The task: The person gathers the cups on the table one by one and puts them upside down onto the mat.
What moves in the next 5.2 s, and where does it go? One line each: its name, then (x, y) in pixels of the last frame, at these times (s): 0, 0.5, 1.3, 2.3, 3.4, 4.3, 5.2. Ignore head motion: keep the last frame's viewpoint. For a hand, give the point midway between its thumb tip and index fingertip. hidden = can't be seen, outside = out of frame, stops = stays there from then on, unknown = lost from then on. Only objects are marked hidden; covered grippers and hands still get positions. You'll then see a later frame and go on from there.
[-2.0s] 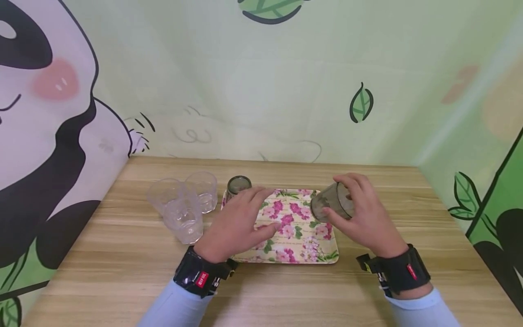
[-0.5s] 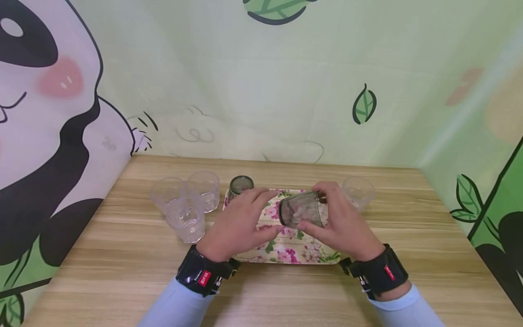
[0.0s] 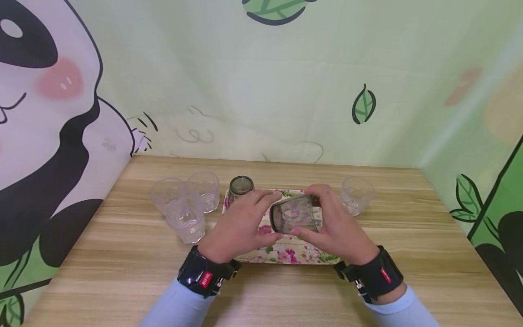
smoky gray glass tumbler: (293, 215) (290, 219) (292, 219) (286, 215) (285, 222) (284, 217) (281, 207)
left hand: (278, 210) (282, 215) (282, 215) (279, 211) (281, 215) (283, 209) (282, 200)
right hand: (292, 209) (289, 211) (290, 211) (303, 201) (303, 200) (306, 201) (309, 199)

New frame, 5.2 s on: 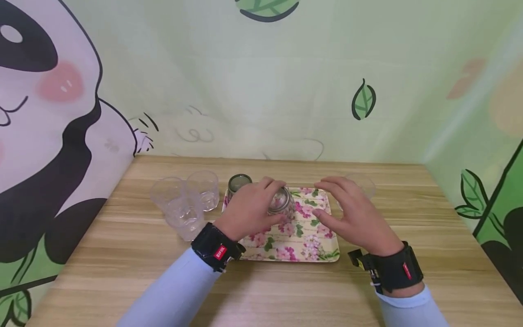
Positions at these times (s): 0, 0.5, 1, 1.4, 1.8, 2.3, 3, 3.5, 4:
smoky gray glass tumbler: (280, 204) (276, 201) (273, 199) (273, 198) (273, 197) stops
left hand: (281, 198) (278, 196) (275, 194) (275, 191) (275, 188) (276, 187) stops

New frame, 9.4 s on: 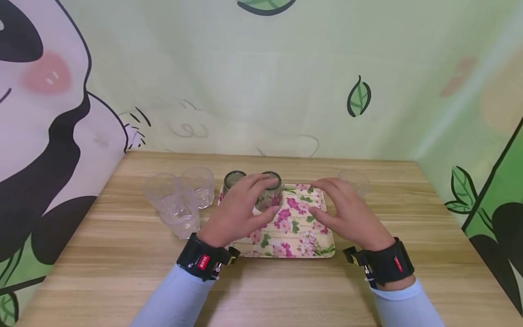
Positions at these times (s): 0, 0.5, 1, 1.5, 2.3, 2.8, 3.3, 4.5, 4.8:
right hand: (303, 194) (309, 194) (315, 193) (319, 190) (323, 185) (322, 181) stops

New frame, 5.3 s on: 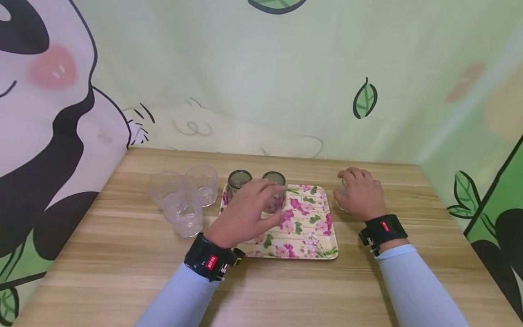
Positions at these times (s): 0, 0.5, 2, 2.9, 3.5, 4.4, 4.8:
clear glass tumbler: (346, 192) (347, 192) (348, 196) (346, 198) (338, 199) (328, 200) (322, 202)
right hand: (329, 181) (330, 182) (333, 184) (332, 186) (327, 187) (322, 187) (317, 189)

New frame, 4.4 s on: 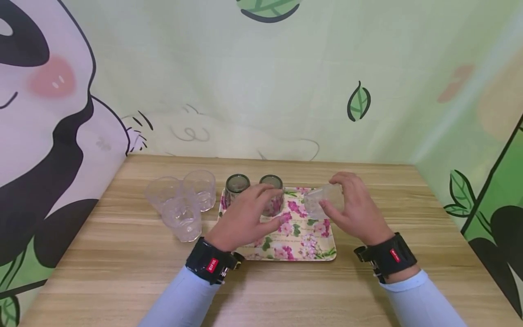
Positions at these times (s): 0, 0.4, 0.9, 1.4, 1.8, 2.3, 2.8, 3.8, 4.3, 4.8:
clear glass tumbler: (324, 202) (317, 203) (311, 206) (306, 208) (301, 210) (299, 211) (300, 205) (287, 211) (285, 215) (285, 219)
left hand: (279, 202) (280, 202) (280, 202) (284, 207) (287, 209) (286, 209) (285, 204) (283, 202) (284, 206) (285, 209)
right hand: (318, 189) (314, 191) (307, 194) (302, 197) (299, 200) (298, 202) (310, 193) (316, 194) stops

